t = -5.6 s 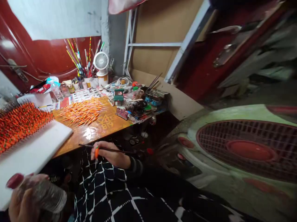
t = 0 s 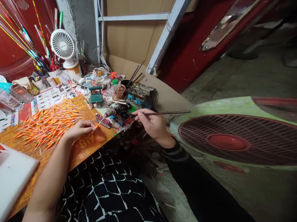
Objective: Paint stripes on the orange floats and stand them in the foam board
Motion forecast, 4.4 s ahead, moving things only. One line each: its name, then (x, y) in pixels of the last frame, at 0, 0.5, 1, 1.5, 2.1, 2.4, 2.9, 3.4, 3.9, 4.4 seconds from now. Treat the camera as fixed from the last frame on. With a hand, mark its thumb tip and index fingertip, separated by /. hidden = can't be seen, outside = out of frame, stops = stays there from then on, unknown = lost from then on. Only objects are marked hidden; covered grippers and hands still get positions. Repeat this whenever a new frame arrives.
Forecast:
thin dark paintbrush: (157, 113) (146, 112) (150, 113) (157, 119) (164, 116) (164, 114) (161, 118) (155, 115) (136, 138) (112, 129)
right hand: (138, 112)/(133, 114) (132, 114)/(129, 116) (133, 114)/(129, 117) (138, 116)/(133, 117) (143, 114)/(139, 116) (144, 112)/(138, 114) (145, 113)/(140, 115) (142, 110)/(138, 115) (132, 135)/(127, 130) (106, 127)/(108, 118)

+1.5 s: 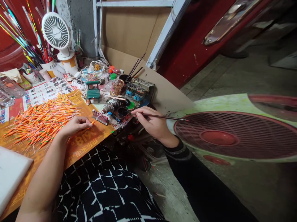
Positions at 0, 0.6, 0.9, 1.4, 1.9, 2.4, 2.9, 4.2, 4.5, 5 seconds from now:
thin dark paintbrush: (156, 116) (163, 112) (164, 111) (160, 114) (154, 112) (134, 135) (110, 126) (110, 139) stops
right hand: (137, 113)/(131, 114) (142, 110)/(138, 113) (143, 108)/(137, 111) (144, 110)/(139, 112) (141, 107)/(136, 111) (130, 132)/(125, 127) (104, 124)/(105, 114) (107, 138)/(104, 133) stops

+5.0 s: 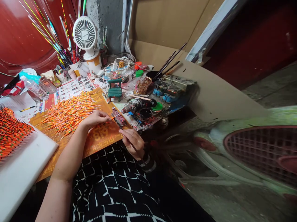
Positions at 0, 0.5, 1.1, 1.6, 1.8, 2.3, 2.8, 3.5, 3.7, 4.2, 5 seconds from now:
thin dark paintbrush: (127, 137) (127, 137) (127, 137) (127, 137) (127, 137) (127, 137) (131, 137) (127, 139) (119, 142) (101, 157) (106, 152)
orange fishing float: (110, 119) (110, 119) (110, 118) (110, 118) (110, 118) (111, 118) (109, 120) (100, 131) (95, 125) (66, 142) (14, 163)
left hand: (112, 121)/(110, 124) (113, 121)/(110, 124) (113, 120)/(110, 124) (112, 120)/(109, 123) (112, 120)/(109, 123) (112, 120)/(109, 123) (109, 124)/(105, 124) (98, 121)/(98, 126) (96, 130)/(96, 130) (70, 149)/(70, 150) (17, 164)/(19, 162)
right hand: (124, 136)/(119, 130) (123, 135)/(120, 131) (123, 136)/(120, 131) (123, 136)/(119, 131) (123, 136)/(119, 131) (123, 136)/(119, 131) (127, 133)/(121, 127) (117, 132)/(114, 130) (107, 134)/(106, 135) (87, 154)/(88, 150) (95, 154)/(97, 149)

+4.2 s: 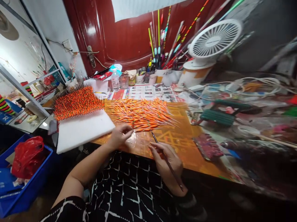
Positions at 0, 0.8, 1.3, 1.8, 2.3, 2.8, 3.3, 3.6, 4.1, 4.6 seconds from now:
thin dark paintbrush: (167, 161) (175, 161) (195, 169) (216, 175) (236, 186) (245, 182) (234, 158) (236, 156) (241, 164) (233, 154)
orange fishing float: (133, 125) (82, 116) hidden hidden hidden hidden hidden hidden hidden hidden
orange fishing float: hidden hidden hidden (153, 125) (180, 129) (200, 135) (206, 134) (208, 134) (206, 135) (205, 136)
left hand: (135, 132)/(132, 133) (83, 118)/(84, 118) (84, 119)/(84, 119) (150, 125)/(148, 126) (181, 132)/(177, 130) (199, 137)/(192, 137) (206, 137)/(195, 139) (207, 138)/(196, 138) (204, 137)/(189, 139) (204, 137)/(188, 139)
right hand: (151, 147)/(151, 145) (158, 154)/(158, 151) (178, 158)/(176, 153) (205, 168)/(200, 158) (220, 176)/(215, 166) (234, 178)/(230, 168) (221, 150)/(236, 137) (221, 149)/(245, 137) (217, 154)/(245, 146) (219, 149)/(245, 138)

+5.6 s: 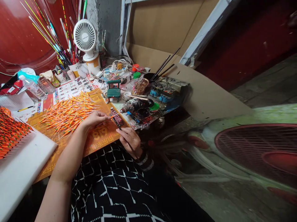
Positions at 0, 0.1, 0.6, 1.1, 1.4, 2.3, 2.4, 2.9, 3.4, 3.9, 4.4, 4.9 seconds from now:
thin dark paintbrush: (125, 138) (125, 138) (125, 138) (119, 141) (113, 144) (113, 144) (113, 144) (111, 147) (109, 148) (115, 146) (124, 142) (122, 141)
right hand: (121, 135)/(117, 130) (121, 135)/(117, 130) (121, 135)/(116, 130) (117, 142)/(112, 136) (112, 145)/(107, 139) (111, 145)/(107, 136) (111, 145)/(107, 136) (109, 145)/(104, 138) (107, 147)/(101, 141) (114, 146)/(108, 140) (120, 138)/(114, 132) (119, 138)/(113, 131)

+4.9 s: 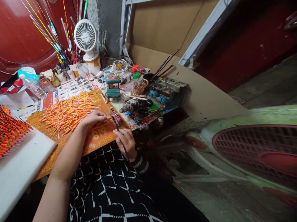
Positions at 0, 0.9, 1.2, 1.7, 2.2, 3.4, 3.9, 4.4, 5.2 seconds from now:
thin dark paintbrush: (122, 140) (126, 128) (125, 135) (101, 156) (102, 154) (124, 147) (137, 145) (136, 147) (157, 145)
orange fishing float: (109, 117) (106, 123) (105, 121) (66, 146) (1, 173) hidden hidden hidden hidden
left hand: (111, 118)/(106, 123) (105, 125)/(102, 127) (106, 122)/(105, 126) (72, 153)/(72, 152) (8, 171)/(9, 170) (59, 121)/(60, 122) (72, 105)/(75, 104) (69, 109)/(68, 111) (95, 138)/(97, 138)
right hand: (118, 137)/(113, 131) (121, 124)/(117, 117) (116, 126)/(112, 124) (91, 153)/(90, 150) (92, 155)/(92, 149) (115, 141)/(110, 137) (129, 143)/(123, 139) (129, 144)/(123, 141) (148, 140)/(141, 135)

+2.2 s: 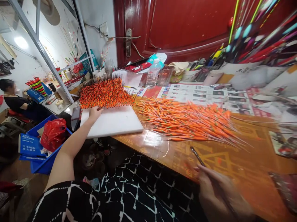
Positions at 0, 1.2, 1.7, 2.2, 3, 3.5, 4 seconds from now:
thin dark paintbrush: (217, 187) outside outside outside hidden hidden hidden
orange fishing float: hidden hidden hidden hidden (212, 149) (220, 156) (220, 137)
left hand: (102, 110)/(102, 110) (166, 106)/(164, 107) (194, 99)/(198, 101) (198, 102)/(190, 104) (207, 159)/(208, 162) (209, 159)/(216, 166) (216, 152)/(212, 153)
right hand: (197, 171)/(196, 165) (295, 212)/(291, 196) outside outside unknown

